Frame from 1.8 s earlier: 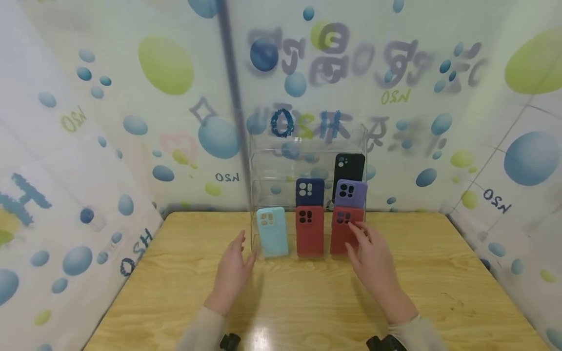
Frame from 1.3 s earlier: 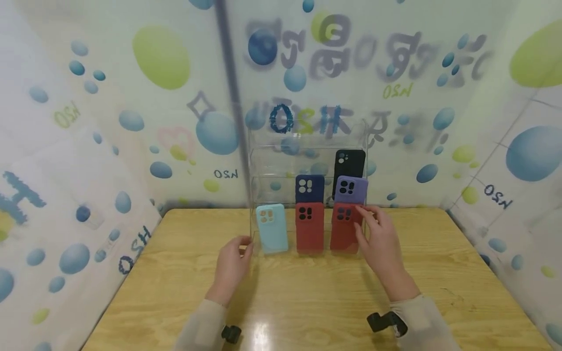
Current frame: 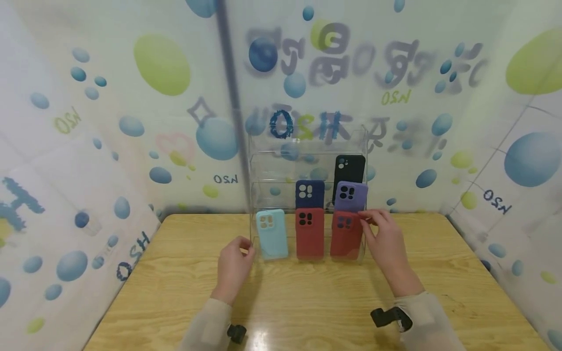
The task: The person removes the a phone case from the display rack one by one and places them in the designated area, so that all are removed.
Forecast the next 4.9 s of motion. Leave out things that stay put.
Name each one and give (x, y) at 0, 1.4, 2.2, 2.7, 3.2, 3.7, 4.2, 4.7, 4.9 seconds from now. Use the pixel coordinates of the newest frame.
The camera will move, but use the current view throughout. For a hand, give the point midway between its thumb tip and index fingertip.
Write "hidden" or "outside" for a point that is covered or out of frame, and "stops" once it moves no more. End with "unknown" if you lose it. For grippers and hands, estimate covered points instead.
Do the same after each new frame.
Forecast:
red phone case: (346, 235) (272, 309) (270, 314) stops
right hand: (356, 218) (278, 272) (275, 279) (275, 282) (275, 282) (284, 262) (301, 235) (315, 212) (314, 212)

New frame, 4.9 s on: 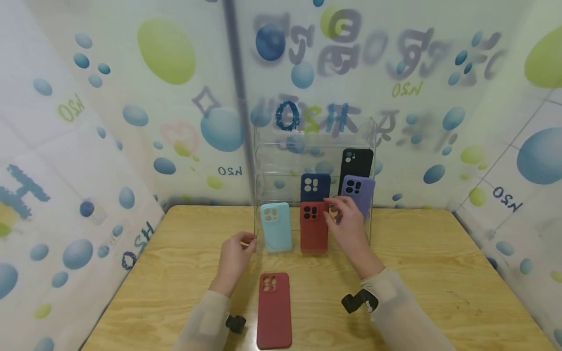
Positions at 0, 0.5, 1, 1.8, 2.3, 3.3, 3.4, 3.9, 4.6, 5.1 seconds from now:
red phone case: (314, 226) (314, 227) (315, 227) (315, 226) (312, 230) (312, 283) (310, 286) (308, 299) (310, 305) (309, 307)
right hand: (320, 206) (319, 208) (322, 209) (320, 211) (320, 212) (318, 252) (317, 254) (313, 265) (312, 274) (312, 273)

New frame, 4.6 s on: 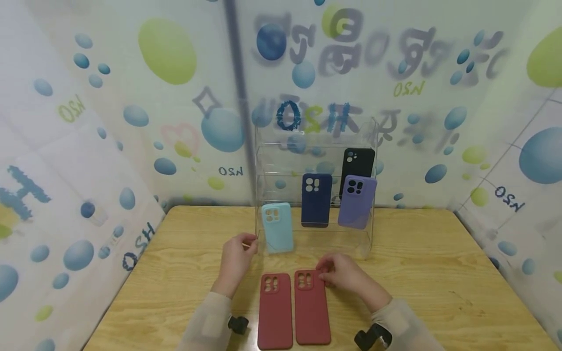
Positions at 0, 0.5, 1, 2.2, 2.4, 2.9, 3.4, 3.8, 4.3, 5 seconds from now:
light blue phone case: (278, 227) (278, 227) (278, 227) (277, 228) (277, 229) (278, 230) (283, 225) (292, 226) (313, 243) (353, 275)
right hand: (313, 275) (314, 274) (298, 243) (278, 211) (279, 211) (282, 212) (289, 207) (301, 208) (324, 221) (357, 245)

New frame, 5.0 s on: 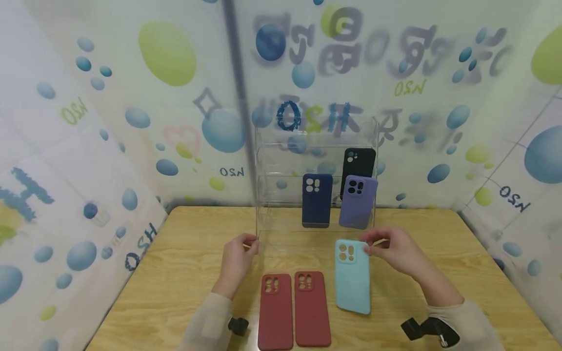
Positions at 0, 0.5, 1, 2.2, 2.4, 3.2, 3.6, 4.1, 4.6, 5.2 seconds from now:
light blue phone case: (353, 276) (352, 290) (350, 297) (350, 307) stops
right hand: (358, 246) (356, 258) (350, 264) (348, 275) (348, 274) (358, 237) (361, 224) (363, 212) (368, 200) (371, 185)

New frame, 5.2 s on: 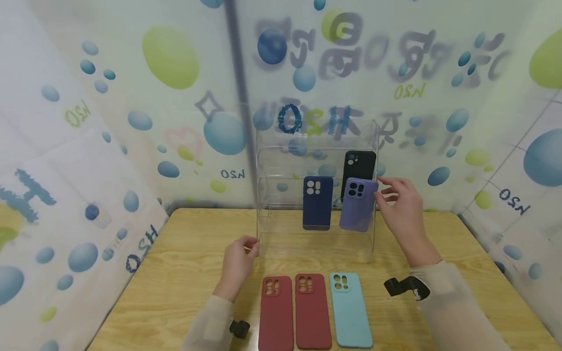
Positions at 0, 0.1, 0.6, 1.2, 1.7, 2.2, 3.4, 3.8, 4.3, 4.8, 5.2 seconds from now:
purple phone case: (358, 205) (358, 204) (358, 205) (358, 205) (358, 203) (358, 195) (363, 219) (369, 236) (380, 257) (386, 277) (385, 284)
right hand: (372, 187) (371, 187) (369, 188) (370, 189) (371, 188) (375, 183) (377, 202) (381, 214) (388, 231) (392, 247) (391, 256)

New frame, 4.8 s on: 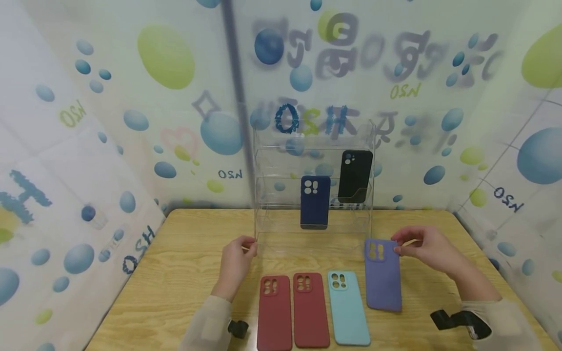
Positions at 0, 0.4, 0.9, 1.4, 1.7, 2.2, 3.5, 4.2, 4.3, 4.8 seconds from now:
purple phone case: (383, 275) (383, 282) (384, 295) (384, 301) (383, 302) (382, 304) (374, 309) stops
right hand: (389, 246) (388, 254) (386, 264) (382, 269) (381, 271) (380, 273) (341, 207) (324, 183) stops

